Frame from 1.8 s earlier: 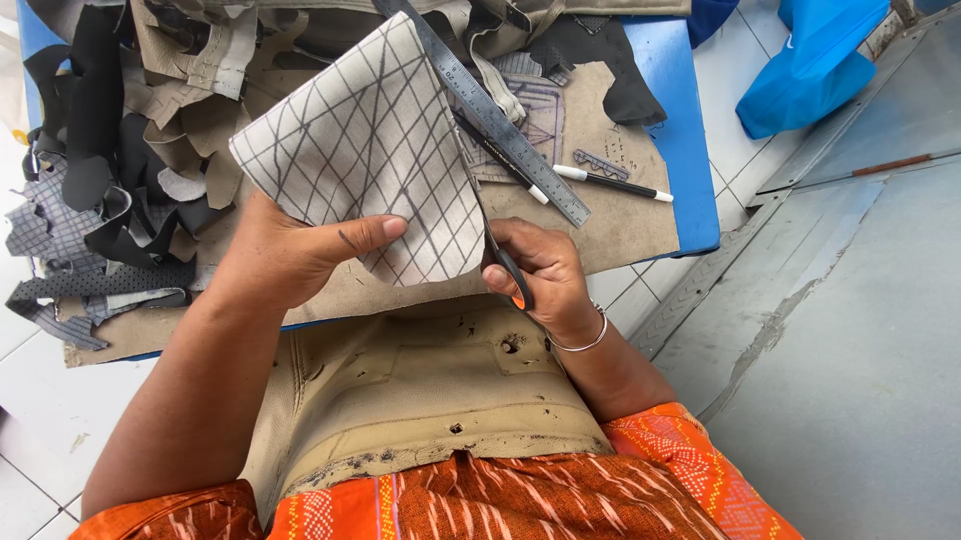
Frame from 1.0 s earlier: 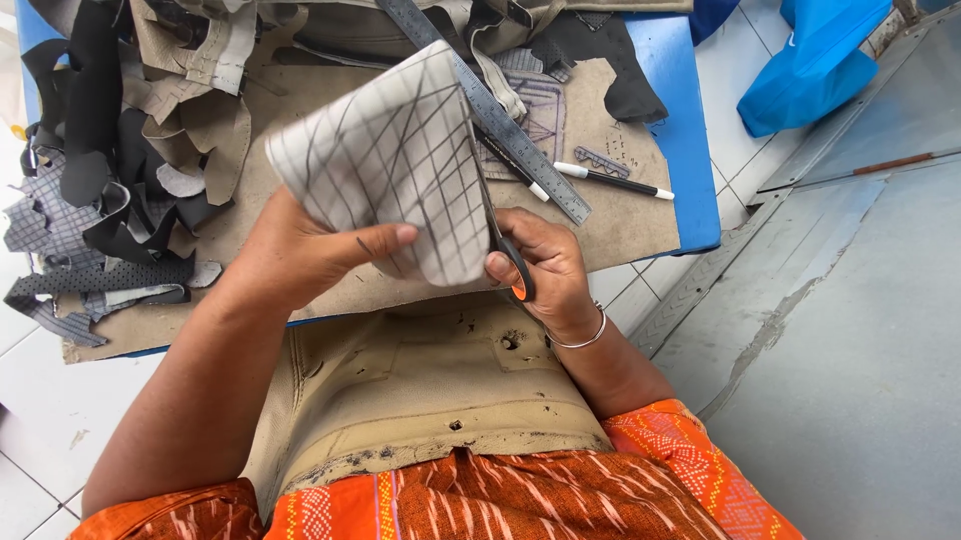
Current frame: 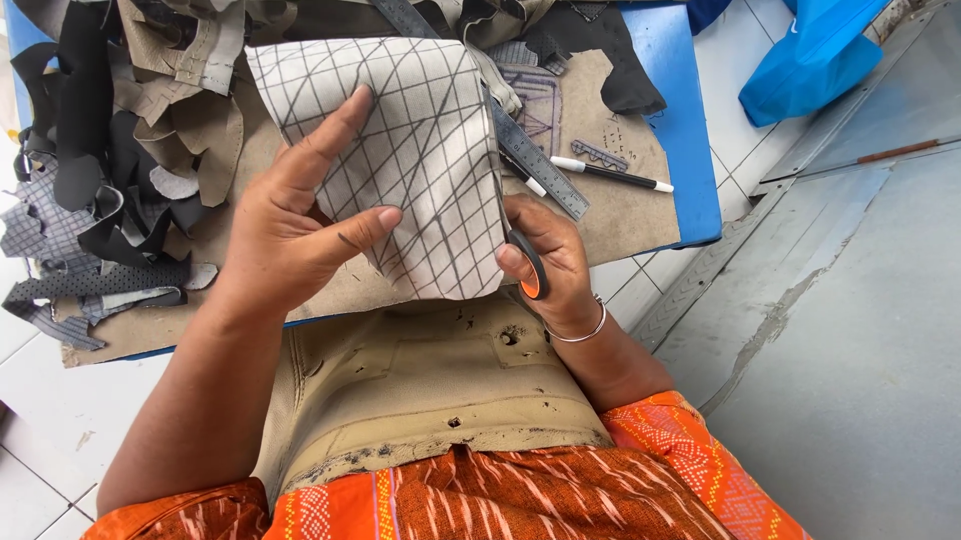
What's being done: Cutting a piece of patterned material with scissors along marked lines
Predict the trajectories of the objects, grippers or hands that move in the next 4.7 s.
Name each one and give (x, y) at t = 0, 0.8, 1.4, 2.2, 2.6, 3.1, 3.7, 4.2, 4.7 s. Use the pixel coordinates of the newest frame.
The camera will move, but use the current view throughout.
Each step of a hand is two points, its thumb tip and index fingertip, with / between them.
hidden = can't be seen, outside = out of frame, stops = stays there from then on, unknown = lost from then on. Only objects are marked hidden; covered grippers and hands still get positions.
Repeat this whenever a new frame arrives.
white grid-patterned fabric piece: (402, 162) (411, 175) (414, 177) (379, 162) (382, 169) (401, 185) (412, 196) (417, 207) (387, 199)
left hand: (397, 218)/(359, 102) (409, 250)/(388, 141) (409, 266)/(395, 158) (357, 220)/(301, 90) (386, 242)/(361, 133) (390, 263)/(378, 157) (398, 273)/(396, 175) (394, 279)/(403, 185) (367, 228)/(362, 163)

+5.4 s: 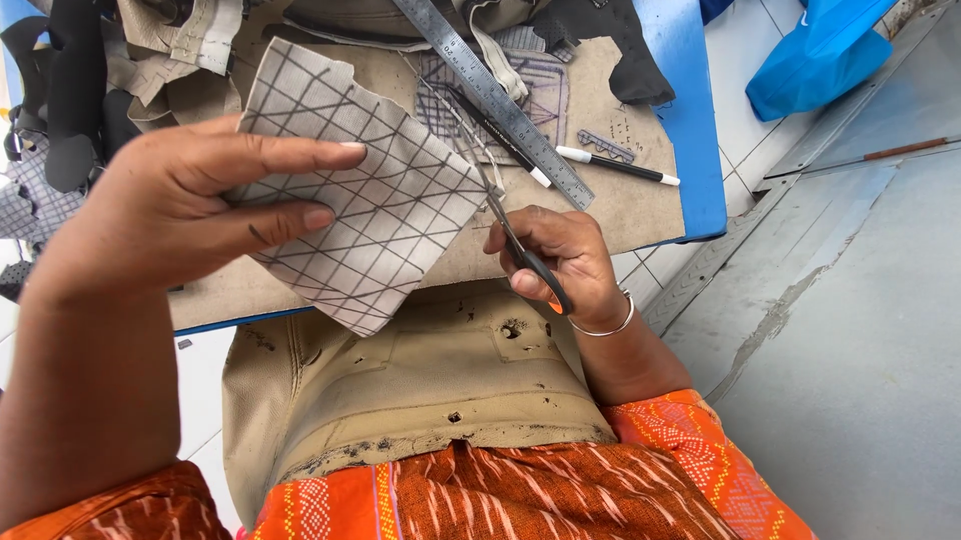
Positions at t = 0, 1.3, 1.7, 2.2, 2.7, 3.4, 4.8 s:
white grid-patterned fabric piece: (353, 187) (339, 197) (343, 209) (358, 217) (366, 228) (378, 265) (392, 244)
scissors with black and orange handles: (505, 228) (497, 242) (495, 248) (494, 248) (491, 244) (482, 242) (524, 184)
left hand: (325, 226)/(342, 154) (299, 220)/(355, 160) (307, 230)/(366, 171) (323, 238)/(380, 177) (335, 243)/(400, 188) (362, 271)/(424, 225) (385, 234)/(433, 172)
right hand: (516, 278)/(492, 249) (500, 287)/(488, 256) (499, 289)/(484, 260) (498, 289)/(486, 250) (496, 286)/(487, 246) (492, 287)/(467, 241) (493, 242)/(476, 143)

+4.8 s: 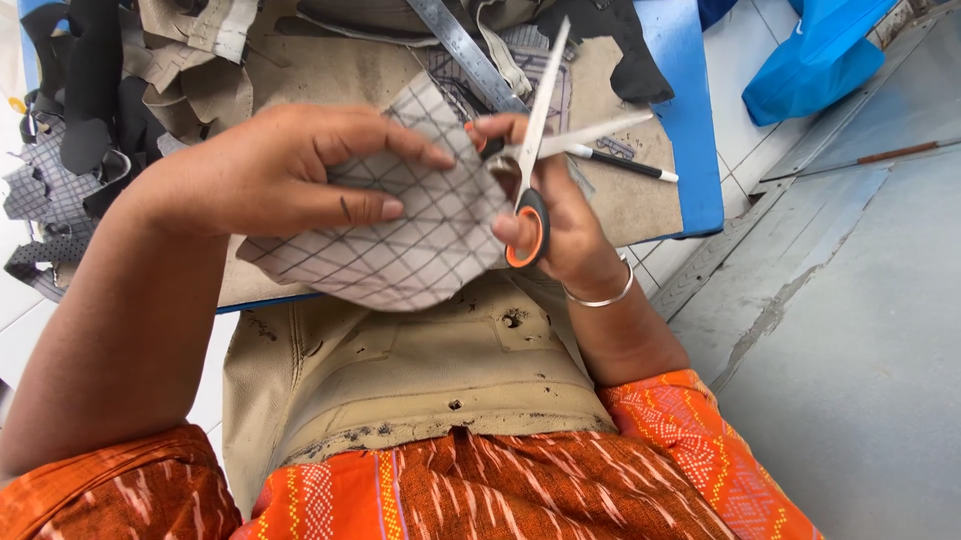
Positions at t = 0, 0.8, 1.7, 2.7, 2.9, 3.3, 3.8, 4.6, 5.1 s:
white grid-patterned fabric piece: (402, 218) (429, 110) (275, 122) (323, 199) (328, 205) (328, 205) (340, 130) (454, 114) (369, 72)
scissors with black and orange handles: (529, 168) (605, 48) (462, 202) (522, 178) (464, 183) (525, 143) (526, 161) (539, 157) (473, 229)
thin patterned fabric strip: hidden (411, 274) (411, 274) (411, 274) (420, 242) (440, 198) stops
left hand: (393, 215)/(441, 156) (320, 142)/(302, 78) (213, 90)/(218, 68) (370, 110)/(372, 91) (389, 161)/(357, 35) (292, 223)/(310, 120) (225, 116)/(217, 58) (414, 181)/(408, 107) (396, 155)/(305, 35)
right hand: (498, 224)/(482, 129) (566, 46)/outside (445, 241)/(455, 182) (484, 228)/(486, 164) (439, 230)/(432, 170) (494, 174)/(504, 121) (486, 203)/(501, 151) (519, 191)/(526, 107) (475, 278)/(445, 220)

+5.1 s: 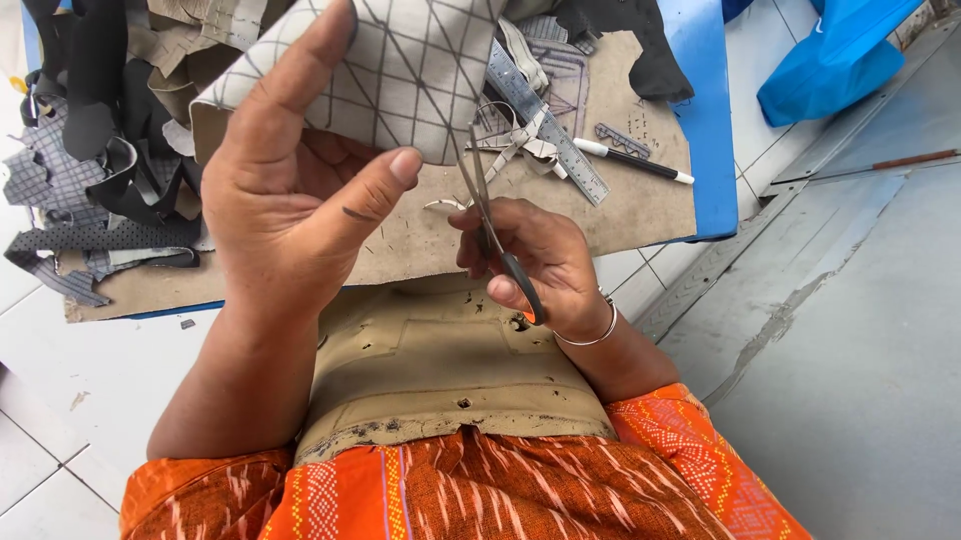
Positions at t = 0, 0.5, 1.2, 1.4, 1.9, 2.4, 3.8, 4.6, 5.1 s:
white grid-patterned fabric piece: (390, 67) (414, 82) (432, 94) (437, 95) (456, 84) (456, 89) (489, 109) (469, 99) (458, 109)
scissors with black and orange handles: (490, 233) (490, 225) (492, 219) (497, 221) (513, 221) (514, 218) (536, 217) (519, 209) (515, 212)
left hand: (414, 155)/(325, 27) (432, 173)/(366, 54) (444, 182)/(390, 72) (454, 188)/(397, 79) (456, 189)/(413, 114) (461, 197)/(416, 127) (481, 213)/(456, 141) (446, 208)/(434, 125) (439, 217)/(438, 146)
right hand: (491, 284)/(460, 222) (494, 276)/(463, 221) (490, 274)/(467, 227) (496, 273)/(470, 222) (507, 269)/(477, 210) (504, 268)/(478, 215) (521, 261)/(521, 200) (514, 266)/(500, 233) (510, 270)/(496, 227)

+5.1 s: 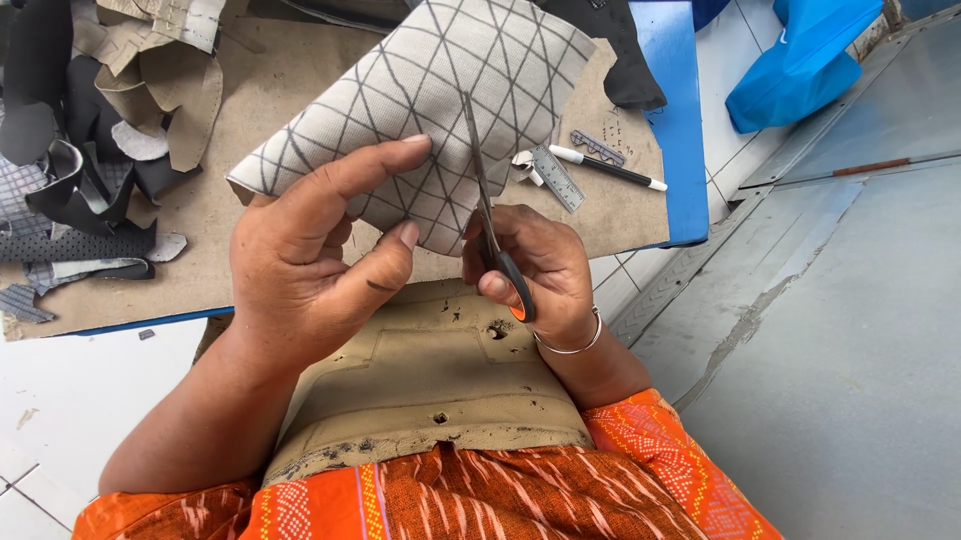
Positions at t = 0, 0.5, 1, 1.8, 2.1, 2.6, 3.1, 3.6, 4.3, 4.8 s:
white grid-patterned fabric piece: (428, 117) (445, 131) (425, 151) (427, 164) (428, 163) (428, 164) (423, 167) (420, 153) (411, 149) (397, 164)
scissors with black and orange handles: (488, 222) (499, 228) (489, 243) (482, 244) (479, 243) (482, 253) (480, 252) (479, 246) (474, 242) (467, 261)
left hand: (409, 228)/(408, 155) (418, 242)/(430, 171) (383, 258)/(424, 197) (367, 278)/(419, 212) (375, 286)/(426, 221) (377, 293)/(432, 238) (385, 301)/(443, 251) (391, 301)/(447, 256) (376, 318)/(444, 262) (361, 243)/(350, 117)
right hand: (483, 282)/(470, 237) (493, 284)/(474, 234) (496, 299)/(466, 251) (483, 302)/(464, 263) (483, 300)/(464, 262) (485, 312)/(477, 282) (488, 305)/(469, 266) (483, 299)/(469, 270) (480, 300)/(466, 265) (487, 321)/(458, 276)

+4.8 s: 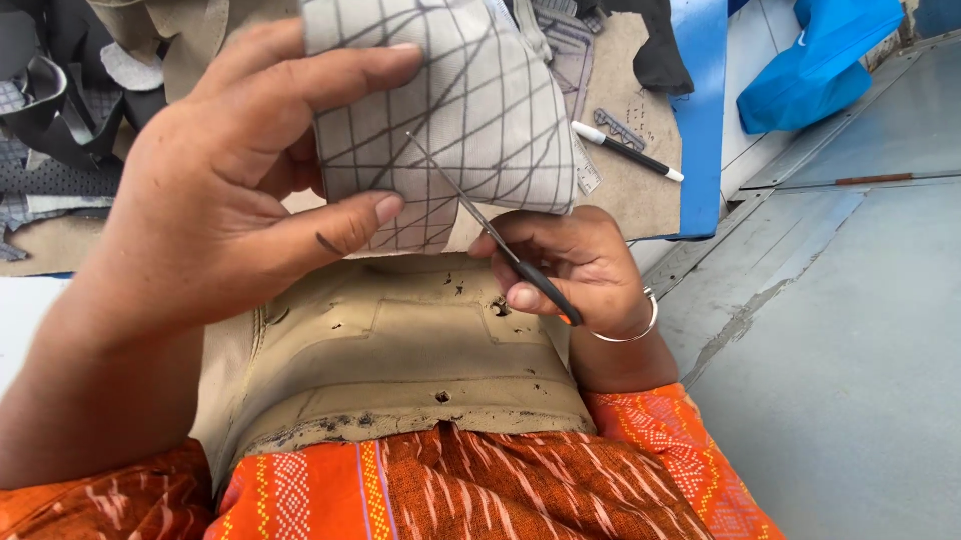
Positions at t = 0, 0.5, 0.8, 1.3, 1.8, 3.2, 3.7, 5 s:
white grid-patterned fabric piece: (438, 120) (434, 162) (444, 152) (434, 132) (430, 128) (424, 88) (427, 85) (420, 91)
scissors with black and orange handles: (493, 234) (488, 247) (488, 243) (486, 240) (477, 244) (484, 206) (478, 204) (502, 217)
left hand: (390, 203)/(394, 60) (381, 237)/(438, 78) (388, 235)/(436, 60) (391, 236)/(423, 24) (388, 260)/(442, 26) (438, 206)/(382, 59) (442, 210)/(404, 53) (443, 199)/(440, 152)
right hand: (510, 298)/(480, 250) (513, 312)/(480, 256) (514, 317)/(486, 239) (497, 309)/(465, 262) (488, 310)/(476, 274) (491, 278)/(465, 218) (483, 278)/(465, 224) (502, 267)/(476, 211)

